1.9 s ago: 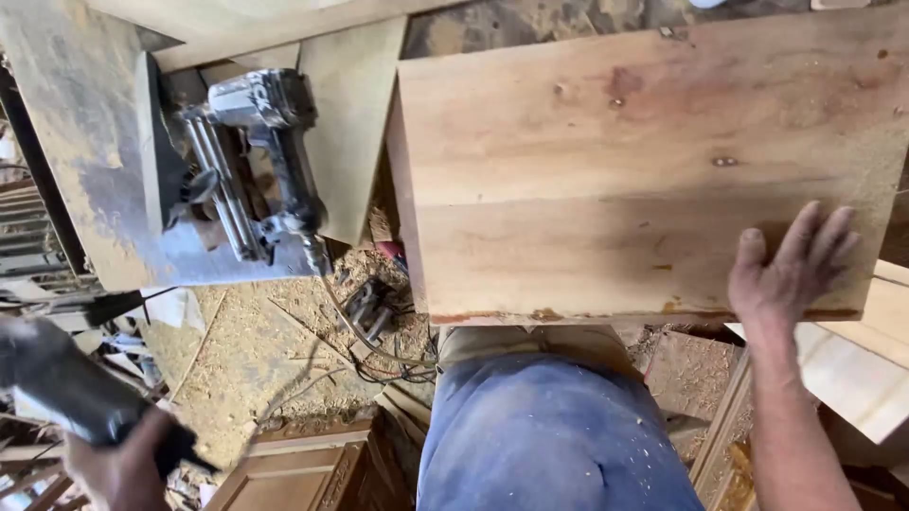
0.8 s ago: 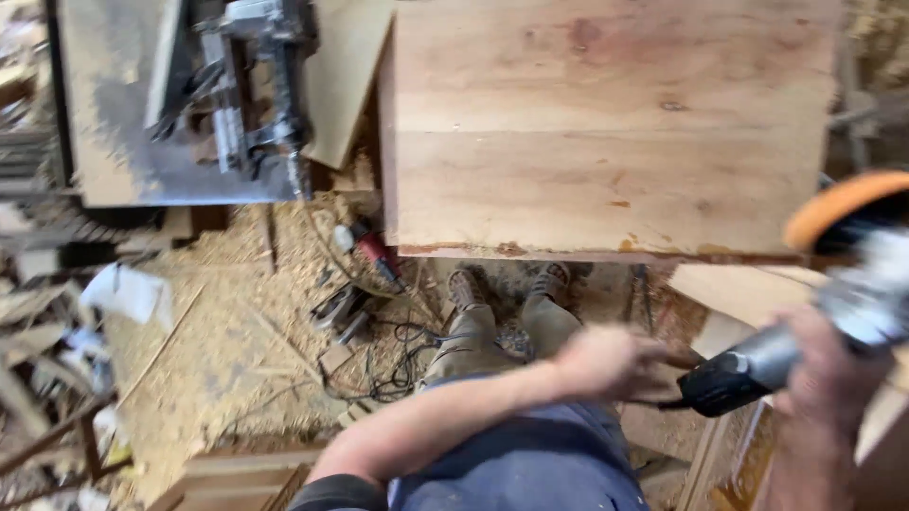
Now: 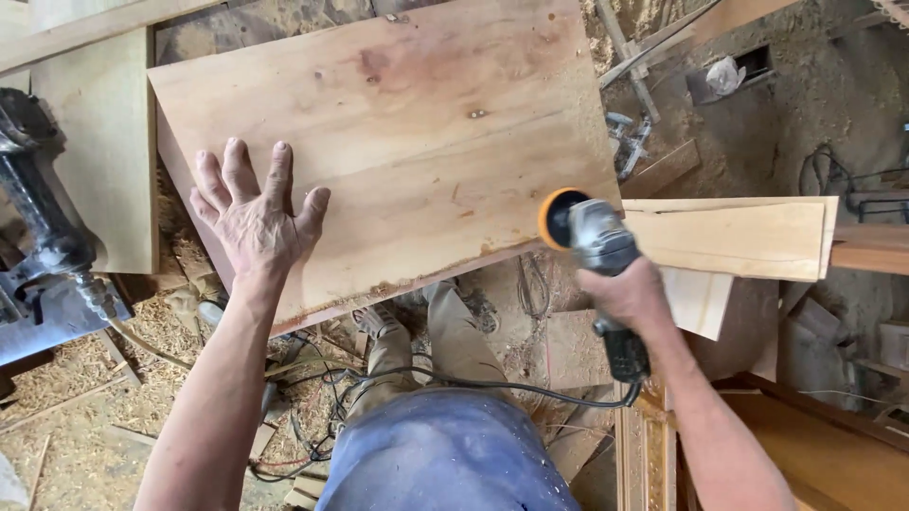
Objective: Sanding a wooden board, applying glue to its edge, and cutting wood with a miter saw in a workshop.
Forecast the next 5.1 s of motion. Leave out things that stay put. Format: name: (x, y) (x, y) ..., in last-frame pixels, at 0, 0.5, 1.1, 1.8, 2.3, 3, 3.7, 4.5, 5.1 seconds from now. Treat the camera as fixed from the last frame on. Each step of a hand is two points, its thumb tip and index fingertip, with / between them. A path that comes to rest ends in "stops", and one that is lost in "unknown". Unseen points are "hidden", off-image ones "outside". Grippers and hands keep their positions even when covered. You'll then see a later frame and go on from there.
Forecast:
angle grinder with orange sanding pad: (608, 267) (642, 245) (651, 238) (654, 229) (612, 256) (570, 269) (538, 272) (515, 275) (486, 288)
right hand: (561, 284)/(586, 280) (608, 251)/(624, 250) (622, 250)/(632, 231) (626, 241)/(635, 231) (585, 271)/(592, 258) (549, 285)/(562, 275) (510, 289)/(537, 260) (490, 296)/(516, 277) (458, 310)/(490, 291)

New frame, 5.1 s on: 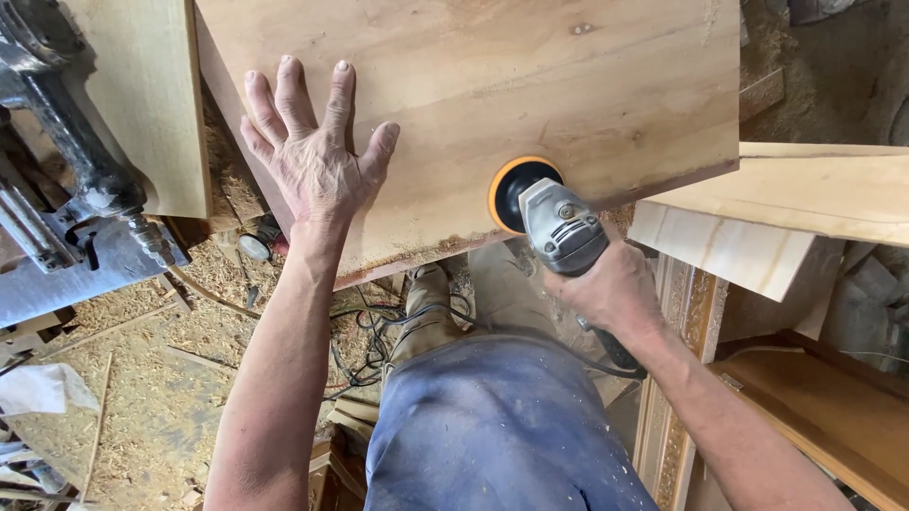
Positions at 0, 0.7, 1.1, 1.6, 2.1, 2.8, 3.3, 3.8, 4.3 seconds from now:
angle grinder with orange sanding pad: (572, 250) (728, 220) (775, 210) (605, 199) (561, 252) (523, 264) (512, 265) (528, 268) (605, 254)
left hand: (397, 128)/(350, 67) (396, 127)/(350, 66) (396, 129)/(349, 70) (386, 123)/(348, 67) (353, 127)/(345, 88) (349, 125)/(336, 88) stops
right hand: (539, 273)/(574, 254) (688, 230)/(699, 219) (736, 214)/(748, 207) (574, 235)/(604, 212) (536, 281)/(568, 254) (500, 293)/(539, 258) (495, 301)/(527, 262) (494, 300)/(537, 261) (572, 271)/(587, 272)

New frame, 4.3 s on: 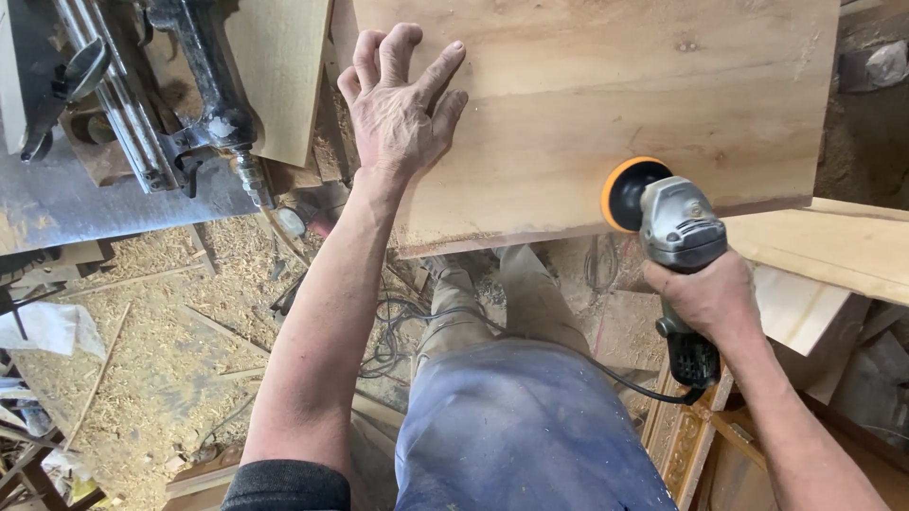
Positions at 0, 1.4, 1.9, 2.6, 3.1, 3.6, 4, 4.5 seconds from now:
angle grinder with orange sanding pad: (686, 257) (566, 267) (549, 265) (521, 260) (531, 259) (514, 268) (595, 280) (695, 262)
right hand: (649, 269)/(662, 273) (540, 296)/(580, 265) (528, 297)/(570, 262) (498, 289)/(541, 256) (512, 294)/(555, 246) (494, 300)/(531, 268) (565, 308)/(601, 277) (660, 276)/(672, 270)

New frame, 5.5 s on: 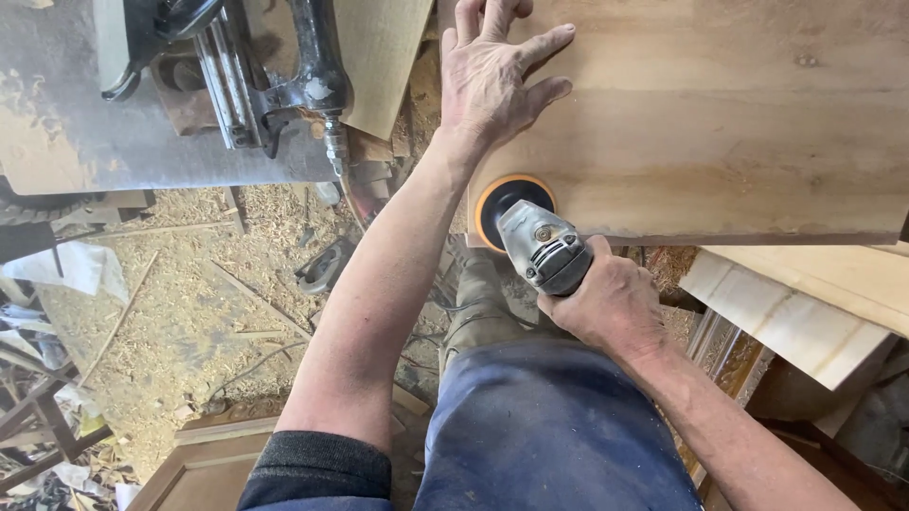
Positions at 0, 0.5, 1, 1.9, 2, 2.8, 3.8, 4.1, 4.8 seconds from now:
angle grinder with orange sanding pad: (555, 261) (538, 270) (537, 272) (534, 274) (552, 270) (518, 268) (690, 283) (853, 305) (604, 261)
left hand: (567, 89)/(567, 35) (568, 88)/(567, 36) (567, 88)/(567, 36) (568, 85)/(568, 33) (567, 85)/(567, 32) (570, 89)/(572, 34) (576, 84)/(569, 35) (584, 74)/(574, 33) (563, 87)/(568, 33)
right hand: (535, 290)/(582, 260) (524, 304)/(573, 268) (525, 307)/(569, 270) (524, 308)/(567, 271) (547, 306)/(582, 266) (516, 298)/(557, 266) (651, 301)/(675, 296) (808, 302)/(817, 292) (585, 289)/(618, 271)

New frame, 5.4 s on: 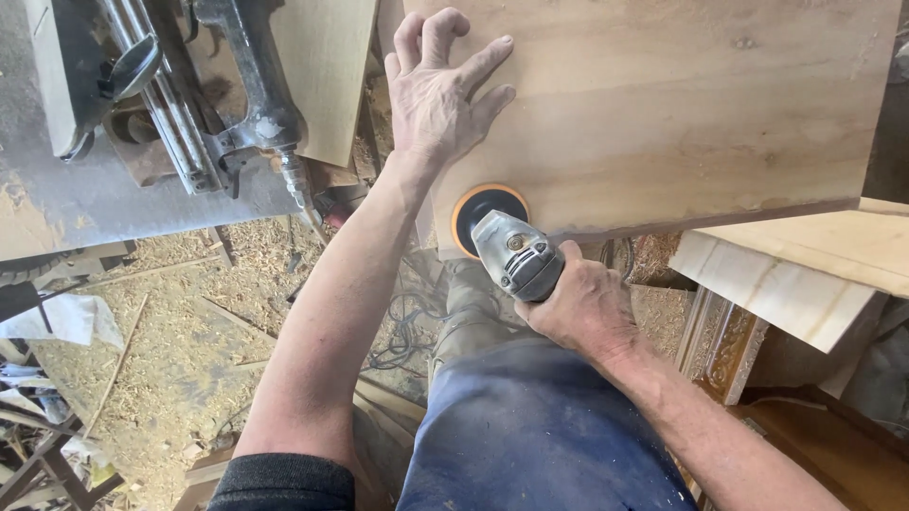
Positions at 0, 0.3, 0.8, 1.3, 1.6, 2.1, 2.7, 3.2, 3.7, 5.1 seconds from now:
angle grinder with orange sanding pad: (528, 267) (510, 270) (622, 274) (893, 290) (846, 284) (550, 397) outside (14, 123) outside outside
wide wooden panel with edge rail: (646, 71) (646, 71) (646, 71) (646, 71) (646, 71) (646, 71) (646, 71) (624, 82) (619, 79) (856, 106)
left hand: (511, 93)/(506, 51) (514, 93)/(507, 49) (516, 89)/(510, 46) (552, 212)/(594, 151) (734, 423)/(760, 373) (492, 399)/(429, 374) (96, 248)/(32, 240) (60, 145)/(12, 177) (84, 273)/(93, 273) (479, 212)/(435, 72)
right hand: (509, 299)/(561, 267) (501, 302)/(543, 271) (594, 308)/(626, 284) (890, 272)/(870, 269) (816, 260)/(777, 247) (591, 365)/(566, 288) (773, 235)/(777, 220) (747, 205)/(734, 209) (861, 220)/(843, 205) outside

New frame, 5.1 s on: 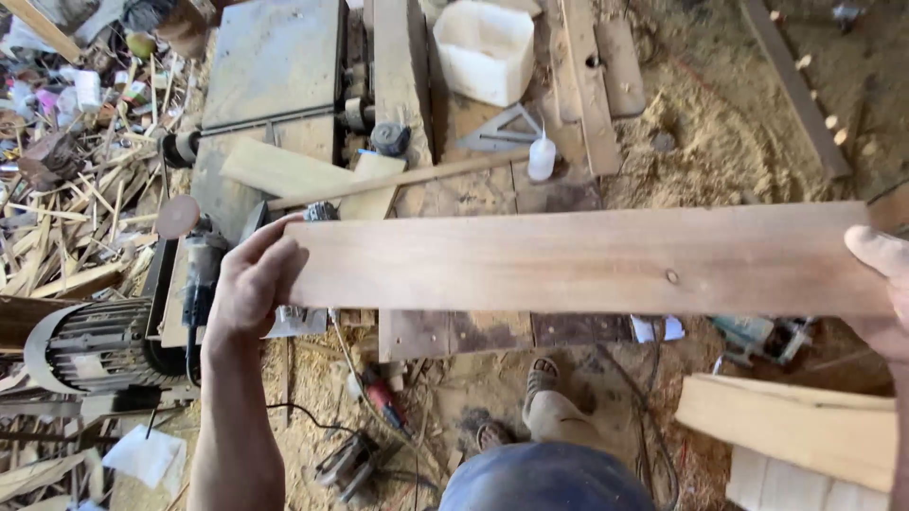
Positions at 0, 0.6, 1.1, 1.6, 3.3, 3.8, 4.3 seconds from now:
wide wooden panel with edge rail: (589, 264) (539, 291) (577, 354) (516, 325) (483, 311) (508, 324) (514, 317)
left hand: (290, 241)/(304, 221) (367, 233)/(367, 263) (452, 263)/(444, 256) (492, 394)/(473, 363) (510, 238)/(487, 221) (519, 236)/(490, 225) (506, 237)/(478, 226)
right hand: (850, 231)/(821, 252) (697, 214)/(700, 250) (727, 357)/(727, 384) (650, 377)/(644, 384) (493, 71)/(497, 70) unknown

